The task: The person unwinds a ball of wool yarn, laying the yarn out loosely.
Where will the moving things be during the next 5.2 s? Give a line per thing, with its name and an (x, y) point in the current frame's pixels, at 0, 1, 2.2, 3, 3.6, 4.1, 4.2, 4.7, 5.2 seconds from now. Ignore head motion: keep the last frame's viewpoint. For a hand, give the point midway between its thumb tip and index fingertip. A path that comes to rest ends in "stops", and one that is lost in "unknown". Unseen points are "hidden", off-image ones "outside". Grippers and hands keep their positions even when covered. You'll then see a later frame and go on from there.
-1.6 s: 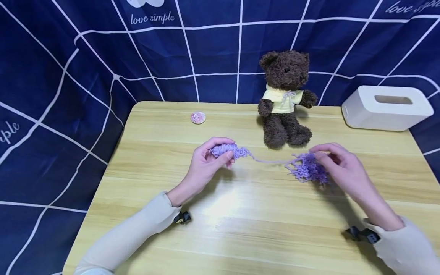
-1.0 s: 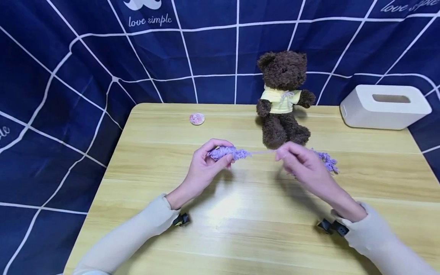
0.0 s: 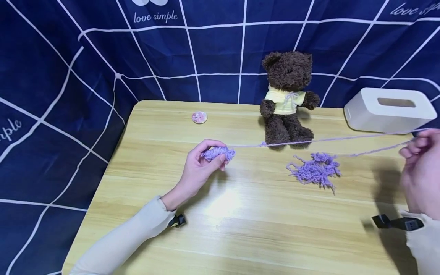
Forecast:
purple wool yarn ball: (219, 154) (228, 156) (224, 157) (215, 153) (214, 152) (212, 151) (214, 151) (217, 153) (226, 156)
left hand: (231, 153) (241, 156) (237, 156) (227, 153) (225, 151) (222, 151) (224, 151) (228, 152) (238, 157)
right hand: (427, 133) (273, 149) (306, 148) (418, 127) (433, 132) (419, 133) (395, 138) (325, 143) (267, 154)

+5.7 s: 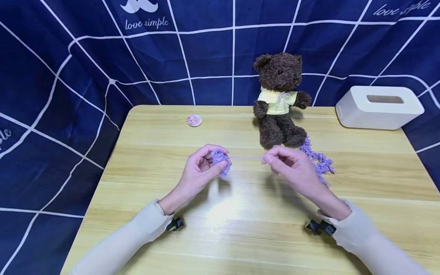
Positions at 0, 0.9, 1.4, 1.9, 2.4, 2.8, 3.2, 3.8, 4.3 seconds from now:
purple wool yarn ball: (220, 160) (216, 157) (219, 162) (210, 163) (205, 151) (200, 151) (203, 153) (213, 153) (218, 156)
left hand: (232, 160) (228, 156) (229, 161) (224, 163) (217, 153) (213, 147) (216, 150) (226, 151) (233, 154)
right hand: (272, 162) (355, 141) (407, 140) outside outside (401, 148) (318, 162) (276, 157) (251, 171)

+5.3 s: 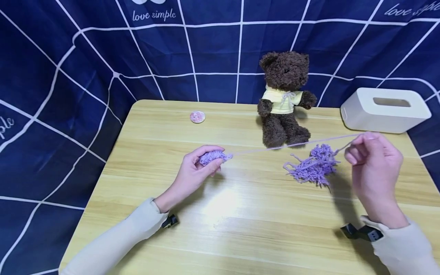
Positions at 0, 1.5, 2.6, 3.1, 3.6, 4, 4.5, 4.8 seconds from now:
purple wool yarn ball: (214, 157) (213, 159) (201, 151) (205, 153) (209, 157) (211, 157) (215, 163) (223, 167)
left hand: (229, 156) (225, 162) (219, 154) (222, 157) (227, 161) (230, 162) (235, 166) (239, 174)
right hand: (368, 139) outside (409, 143) (337, 155) (298, 159) (260, 161) (265, 167) (288, 155)

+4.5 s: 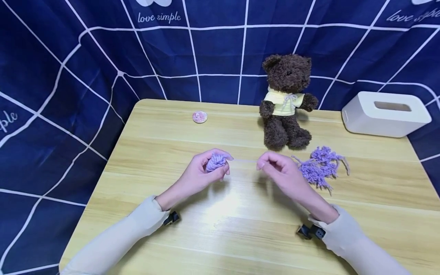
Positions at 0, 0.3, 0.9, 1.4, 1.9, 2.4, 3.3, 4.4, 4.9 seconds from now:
purple wool yarn ball: (217, 162) (224, 167) (221, 163) (216, 160) (211, 155) (207, 151) (214, 152) (218, 155) (213, 153)
left hand: (236, 165) (240, 173) (236, 168) (232, 164) (223, 155) (218, 150) (224, 152) (229, 155) (224, 153)
right hand: (266, 167) (290, 156) (322, 153) (345, 148) (384, 142) (439, 140) (318, 156) (271, 165) (315, 153)

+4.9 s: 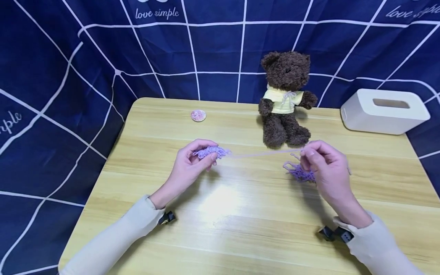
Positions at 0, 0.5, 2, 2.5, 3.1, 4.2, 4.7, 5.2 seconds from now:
purple wool yarn ball: (211, 152) (207, 151) (212, 152) (215, 154) (214, 155) (207, 152) (201, 150) (198, 147)
left hand: (222, 152) (218, 151) (221, 152) (225, 154) (225, 155) (217, 152) (212, 150) (209, 147)
right hand: (313, 151) (374, 141) (293, 152) (255, 154) (268, 158) (376, 134) (421, 142) unknown

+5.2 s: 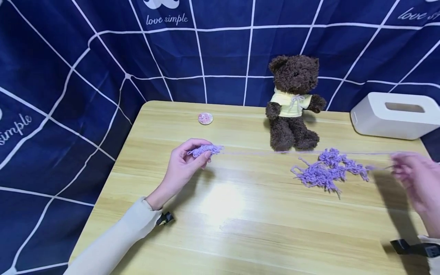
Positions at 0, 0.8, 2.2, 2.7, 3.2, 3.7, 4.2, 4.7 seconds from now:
purple wool yarn ball: (206, 150) (219, 155) (212, 154) (213, 154) (217, 154) stops
left hand: (216, 150) (230, 156) (223, 155) (223, 153) (228, 154) (231, 156) stops

